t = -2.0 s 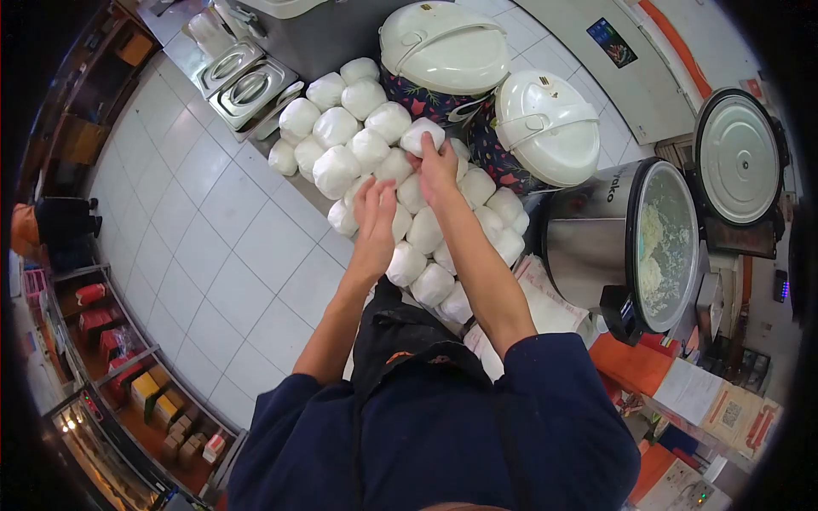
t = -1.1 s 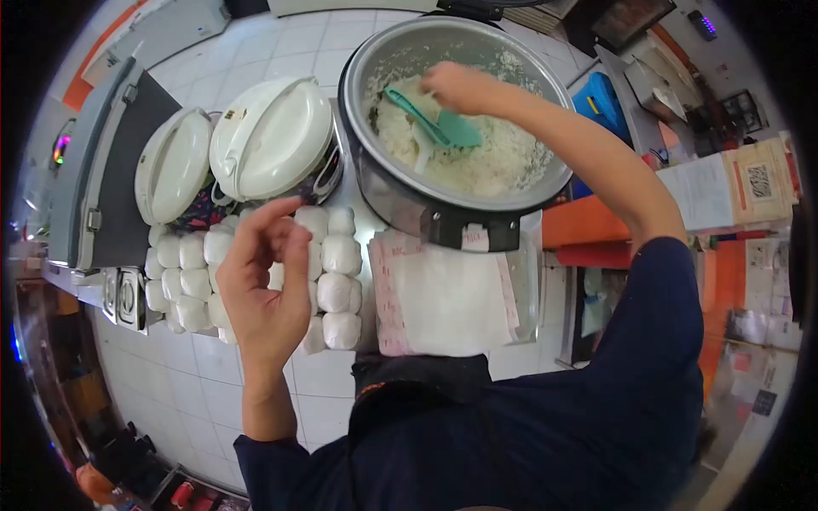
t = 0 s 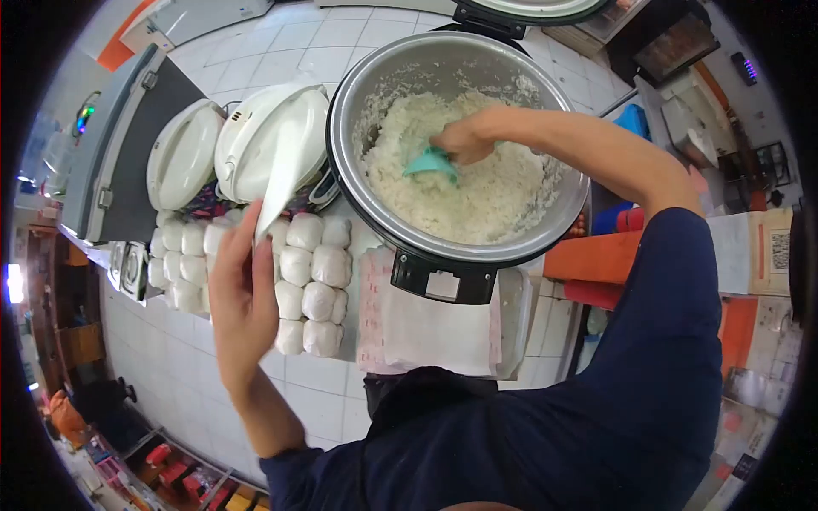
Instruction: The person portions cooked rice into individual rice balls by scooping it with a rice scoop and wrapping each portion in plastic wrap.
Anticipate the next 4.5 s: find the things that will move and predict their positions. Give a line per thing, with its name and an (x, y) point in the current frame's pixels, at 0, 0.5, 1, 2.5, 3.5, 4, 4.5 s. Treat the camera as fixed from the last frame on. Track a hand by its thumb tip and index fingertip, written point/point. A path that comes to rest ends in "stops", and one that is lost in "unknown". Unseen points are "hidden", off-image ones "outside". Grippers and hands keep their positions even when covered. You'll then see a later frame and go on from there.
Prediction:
teal rice scoop: (432, 164) (491, 162) (527, 115) (529, 236) hidden hidden hidden
white rice paddle: (286, 160) (363, 151) (486, 76) hidden hidden hidden hidden
left hand: (265, 243)/(259, 201) (324, 218)/(326, 180) (490, 99)/(484, 102) (402, 386)/(403, 378) (413, 379)/(409, 373) (431, 372)/(427, 368) (433, 374)/(431, 370)
right hand: (462, 161)/(455, 154) (515, 188)/(491, 184) (528, 141)/(536, 145) (506, 314)/(533, 250) (461, 379)/(468, 372) stops

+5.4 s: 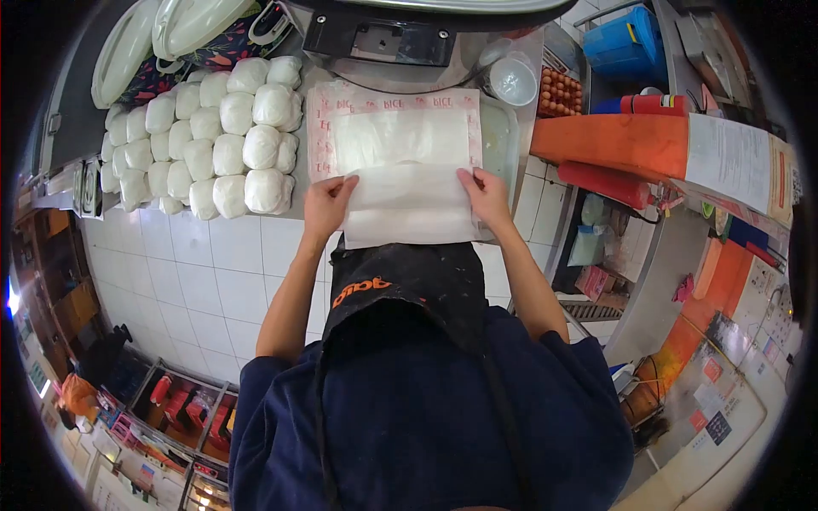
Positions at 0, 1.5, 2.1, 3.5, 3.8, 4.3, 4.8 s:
rice ball with white wrapper: (406, 181) (406, 190) (411, 186) (411, 210) (405, 208) (275, 221) (150, 149)
left hand: (353, 183)/(349, 192) (413, 211)/(418, 192) (380, 210)/(387, 196) (396, 207)/(385, 194) (380, 193)/(388, 191) (277, 230)/(284, 208) (168, 151)/(142, 138)
right hand: (462, 173)/(465, 184) (420, 190)/(414, 179) (440, 213)/(437, 200) (437, 212)/(411, 198) (420, 222)/(398, 195) (298, 227)/(293, 197) (171, 165)/(163, 142)

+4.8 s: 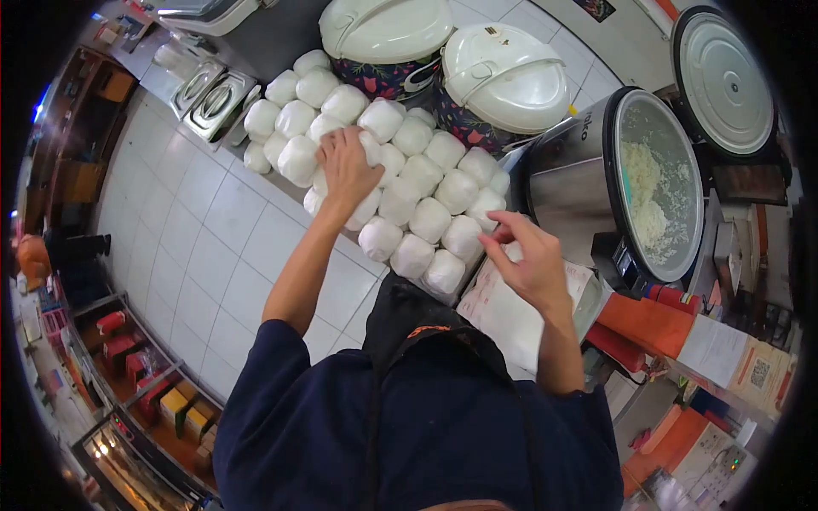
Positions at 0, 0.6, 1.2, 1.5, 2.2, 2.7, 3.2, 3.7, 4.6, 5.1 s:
teal rice scoop: (626, 189) (626, 189) (626, 189) (651, 204) (624, 137) (609, 201) (648, 191) (665, 161) (612, 337) (516, 310)
white rice paddle: hidden hidden hidden (600, 169) (661, 80) (399, 268) (486, 157) (690, 178) (596, 170) (596, 170)
left hand: (379, 169)/(361, 130) (382, 160)/(363, 136) (723, 184)/(725, 175) (647, 151)/(642, 142) (706, 139)/(710, 114) (426, 297)/(402, 280) (558, 214)/(554, 191) (711, 228)/(709, 215) (538, 304)/(542, 283) (502, 325)/(508, 292)
right hand: (485, 240)/(491, 215) (642, 166)/(642, 162) (588, 165)/(588, 153) (673, 208)/(671, 190) (647, 167)/(650, 153) (641, 209)/(642, 207) (673, 229)/(662, 223) (695, 210)/(689, 208) (638, 348)/(623, 347) (545, 337)/(553, 319)

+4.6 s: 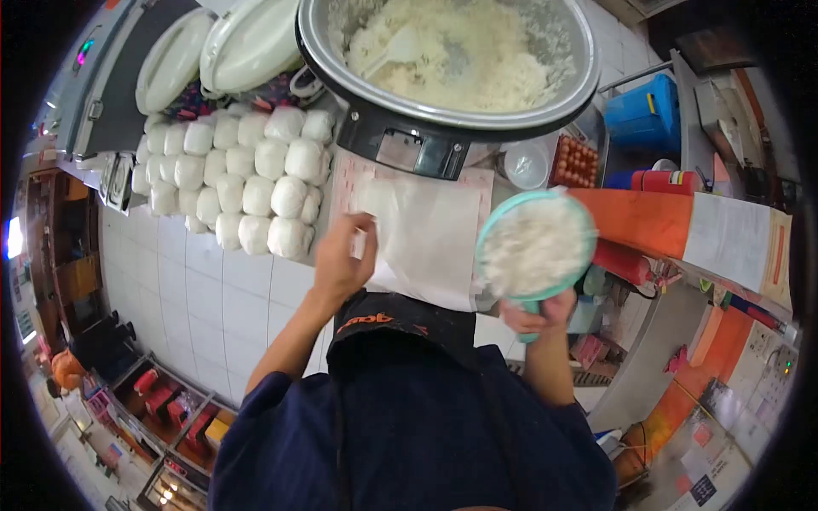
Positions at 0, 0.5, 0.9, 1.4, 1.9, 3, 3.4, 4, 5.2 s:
teal rice scoop: (536, 253) (420, 250) (556, 111) (455, 67) stops
left hand: (373, 239)/(364, 213) (381, 273)/(371, 235) (372, 305)/(373, 284) (358, 297)/(359, 290) (381, 307)/(380, 298) (387, 303)/(384, 292) (388, 301)/(384, 291) (388, 291)/(388, 285) (392, 203)/(392, 183)
right hand: (547, 264)/(507, 268) (436, 274)/(429, 250) (505, 202)/(559, 136) (417, 306)/(420, 295) (428, 297)/(431, 292) (424, 311)/(426, 303) (425, 308)/(428, 303) (448, 299)/(451, 290) (456, 210)/(461, 196)

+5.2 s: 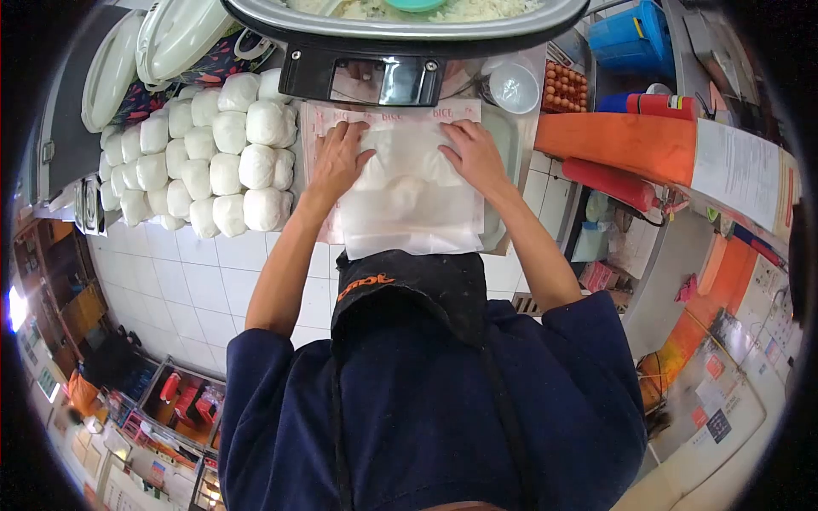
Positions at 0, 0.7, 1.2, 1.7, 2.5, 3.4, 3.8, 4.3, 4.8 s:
rice ball with white wrapper: (406, 192) (406, 196) (400, 204) (403, 212) (409, 201) (406, 205) (409, 228) (337, 226) (239, 285)
left hand: (369, 149)/(366, 128) (361, 167)/(362, 152) (351, 195)/(355, 189) (404, 233)/(413, 215) (371, 228)/(379, 218) (383, 205)/(383, 203) (384, 226)/(384, 210) (339, 232)/(332, 207) (242, 313)/(249, 279)
right hand: (442, 146)/(445, 130) (444, 164)/(449, 155) (451, 186)/(447, 175) (421, 210)/(406, 196) (447, 226)/(441, 211) (429, 207)/(431, 199) (435, 230)/(411, 212) (362, 239)/(345, 210) (246, 276)/(225, 250)

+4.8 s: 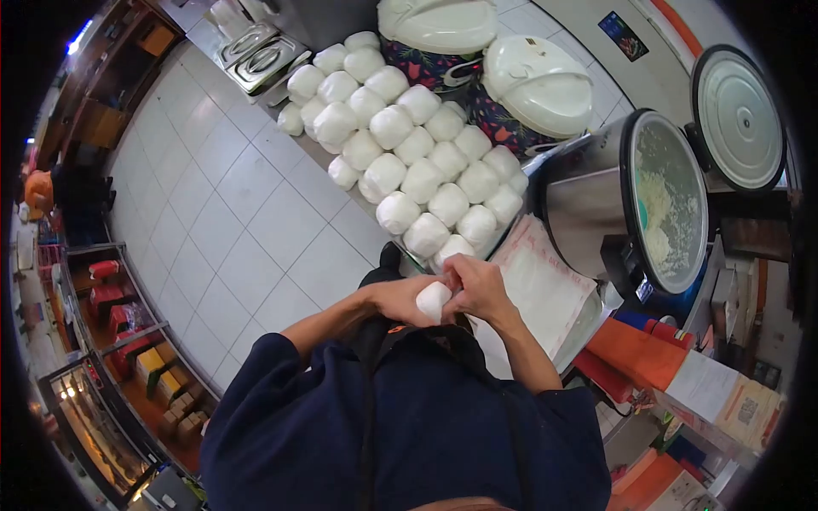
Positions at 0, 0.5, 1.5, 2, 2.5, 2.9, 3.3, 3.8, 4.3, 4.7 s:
teal rice scoop: (642, 215) (642, 215) (642, 215) (622, 209) (674, 199) (669, 180) (625, 176) (625, 213) stops
white rice paddle: (616, 189) (616, 189) (616, 189) (616, 189) (590, 189) (680, 180) (658, 183) (674, 377) (654, 146) (731, 285)
rice ball with white wrapper: (391, 125) (386, 124) (423, 114) stops
rice ball with white wrapper: (435, 301) (347, 159) (404, 135) stops
left hand: (439, 327)/(455, 305) (368, 175)/(338, 146) (363, 154)/(348, 134) (642, 208)/(659, 198) (614, 182)/(613, 176) (670, 171)/(671, 164) (631, 200)/(651, 193) (655, 360)/(702, 399) (637, 169)/(650, 156) (718, 292)/(757, 297)
right hand: (438, 298)/(450, 268) (375, 138)/(395, 108) (644, 189)/(636, 218) (632, 191)/(627, 185) (684, 214)/(688, 198) (678, 195)/(678, 179) (643, 184)/(636, 169) (645, 227)/(640, 208) stops

